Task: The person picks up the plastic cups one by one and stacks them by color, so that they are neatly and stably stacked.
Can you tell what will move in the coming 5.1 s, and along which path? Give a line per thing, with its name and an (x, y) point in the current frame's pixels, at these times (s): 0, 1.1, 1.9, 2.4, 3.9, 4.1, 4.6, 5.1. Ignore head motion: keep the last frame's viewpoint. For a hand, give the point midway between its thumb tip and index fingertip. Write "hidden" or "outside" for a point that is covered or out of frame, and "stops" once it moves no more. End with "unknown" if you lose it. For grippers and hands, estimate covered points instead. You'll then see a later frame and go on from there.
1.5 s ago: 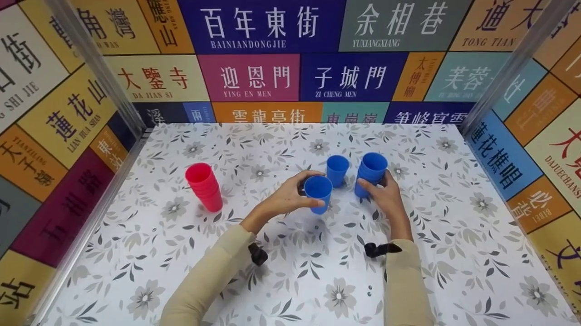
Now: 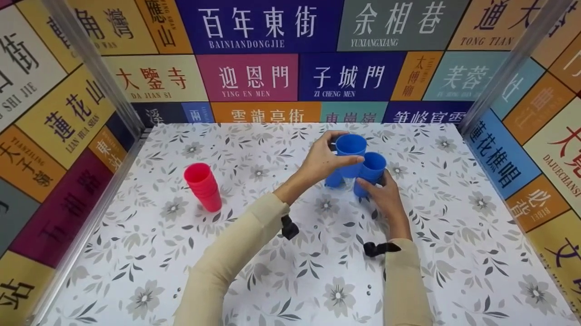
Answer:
blue plastic cup: (350, 155) (378, 144) (378, 152) (373, 163) stops
left hand: (360, 141) (388, 129) (388, 140) (380, 131) (342, 155) (341, 159) (344, 160) (341, 156)

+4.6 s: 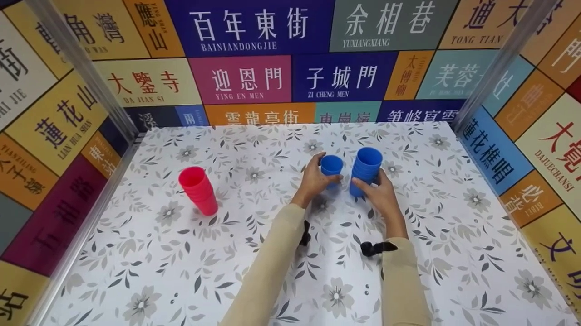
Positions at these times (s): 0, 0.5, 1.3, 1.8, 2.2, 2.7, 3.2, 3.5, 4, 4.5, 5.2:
blue plastic cup: (331, 169) (327, 166) (333, 150) (333, 142) (339, 137) (351, 133) (360, 132) (372, 139) (376, 143) (374, 141) (369, 158)
left hand: (339, 160) (336, 156) (341, 140) (340, 131) (346, 125) (357, 121) (368, 121) (380, 127) (383, 132) (378, 131) (363, 137)

